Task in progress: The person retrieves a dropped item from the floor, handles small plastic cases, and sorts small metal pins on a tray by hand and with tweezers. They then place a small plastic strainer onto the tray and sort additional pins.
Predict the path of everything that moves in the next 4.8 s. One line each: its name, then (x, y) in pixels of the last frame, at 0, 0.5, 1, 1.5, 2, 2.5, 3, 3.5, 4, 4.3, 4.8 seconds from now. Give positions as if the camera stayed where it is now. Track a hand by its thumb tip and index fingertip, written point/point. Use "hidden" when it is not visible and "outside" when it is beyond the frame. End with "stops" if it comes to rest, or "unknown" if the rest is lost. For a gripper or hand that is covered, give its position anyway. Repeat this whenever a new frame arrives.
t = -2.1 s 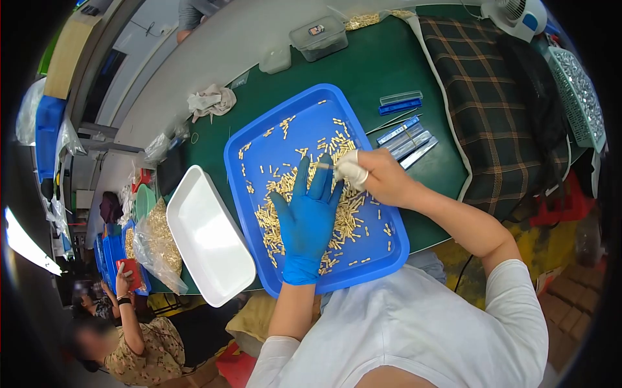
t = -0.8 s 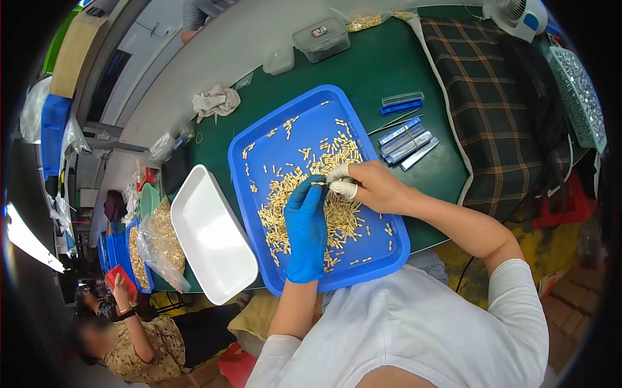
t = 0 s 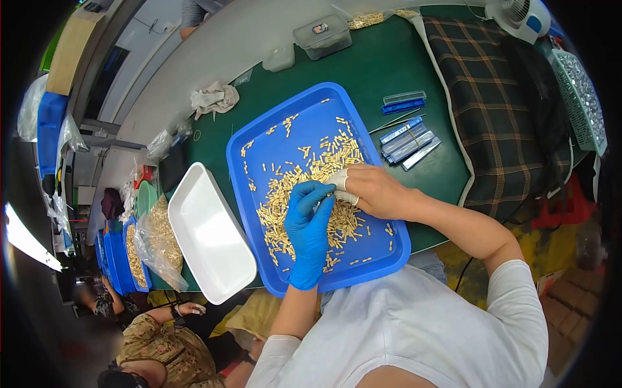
small brass pin: hidden hidden hidden (317, 174) (315, 176) (321, 181) hidden hidden hidden (322, 186) (322, 187)
left hand: (329, 200)/(329, 187) (333, 202)/(335, 190) (309, 192)/(311, 180) (282, 182)/(309, 157) (291, 181)/(308, 158) (310, 187)/(311, 176) (310, 188)/(311, 179) (315, 187)/(318, 180) (309, 190)/(312, 179) (319, 191)/(316, 177) (318, 190)/(313, 176)
right hand: (340, 198)/(333, 185) (341, 199)/(331, 187) (337, 204)/(332, 193) (341, 179)/(345, 168) (340, 181)/(343, 171) (339, 184)/(339, 173) (340, 184)/(340, 179) (341, 185)/(342, 173) (339, 178)/(334, 171) (344, 185)/(337, 175) (344, 190)/(337, 180)

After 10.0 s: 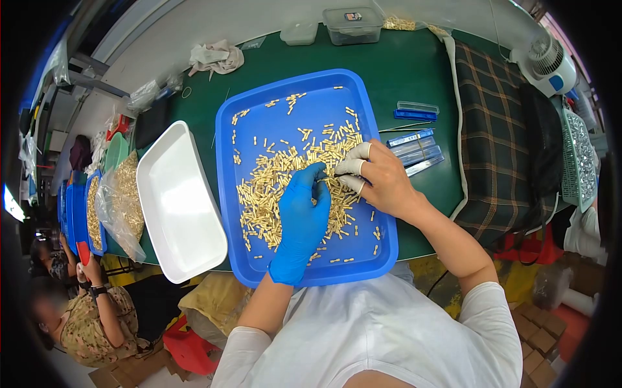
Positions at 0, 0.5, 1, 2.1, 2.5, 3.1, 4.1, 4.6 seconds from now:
green plastic strainer: (117, 151) (117, 151) (117, 151) (116, 152) (146, 90) (294, 120) (277, 119) (277, 119)
thin metal tweezer tool: (336, 176) (341, 169) (346, 162) (341, 161) (343, 166) (377, 146) (329, 197) (327, 198)
left hand: (323, 184)/(322, 165) (323, 184)/(323, 164) (322, 183)/(315, 159) (128, 154)/(124, 155) (154, 126)/(152, 116) (280, 170)/(287, 158) (310, 208)/(310, 197) (307, 208)/(305, 195)

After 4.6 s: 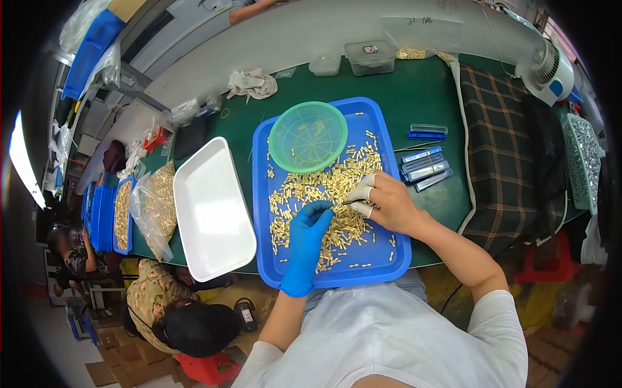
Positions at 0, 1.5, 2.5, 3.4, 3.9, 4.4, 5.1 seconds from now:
left hand: (330, 212)/(329, 202) (320, 207)/(323, 183) (292, 200)/(328, 180) (309, 201)/(328, 179) (320, 207)/(330, 181) (324, 208)/(327, 200) unknown
right hand: (357, 207)/(354, 198) (356, 194)/(357, 188) (354, 192)/(354, 199) (345, 210)/(350, 204) (346, 210)/(350, 206) (348, 213)/(347, 207) (351, 207)/(350, 199)

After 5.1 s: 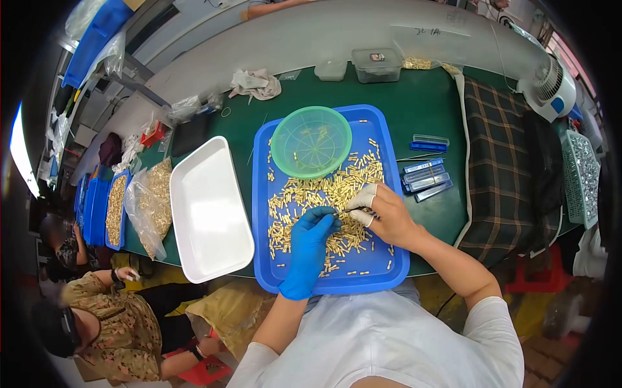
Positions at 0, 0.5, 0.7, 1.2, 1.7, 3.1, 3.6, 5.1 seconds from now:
thin metal tweezer tool: (348, 210) (347, 215) (347, 219) (347, 213) (353, 213) (353, 209) (340, 224) (341, 204)
right hand: (353, 215)/(353, 208) (355, 218)/(360, 211) (351, 218)/(357, 210) (354, 220)/(359, 212) (360, 220)/(358, 215) (358, 217)/(360, 227) (341, 235)/(355, 230) (343, 210)/(354, 205)

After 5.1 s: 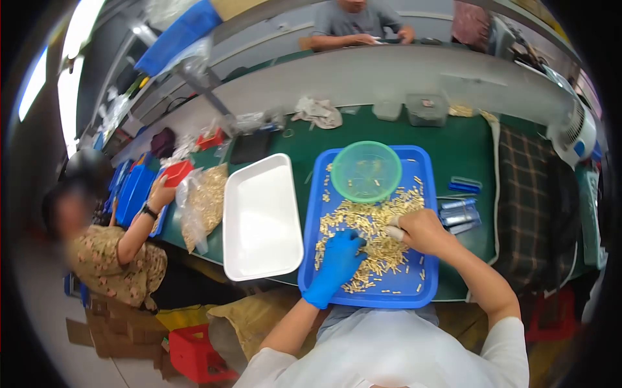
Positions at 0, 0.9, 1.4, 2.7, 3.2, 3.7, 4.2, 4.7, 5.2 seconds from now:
thin metal tweezer tool: (388, 227) (386, 235) (386, 234) (390, 234) (388, 236) (400, 222) (397, 221) (379, 246) (386, 238)
left hand: (364, 254)/(363, 244) (373, 237)/(375, 231) (376, 236)/(376, 229) (379, 237)/(380, 230) (374, 237)/(375, 229) (376, 232)/(378, 212) unknown
right hand: (390, 232)/(398, 230) (394, 241)/(389, 233) (393, 239)/(392, 231) (392, 237)/(395, 230) (394, 242)/(395, 234) (400, 231)/(398, 229) (391, 246)/(391, 245) (390, 243)/(394, 244) (390, 245)/(392, 251)

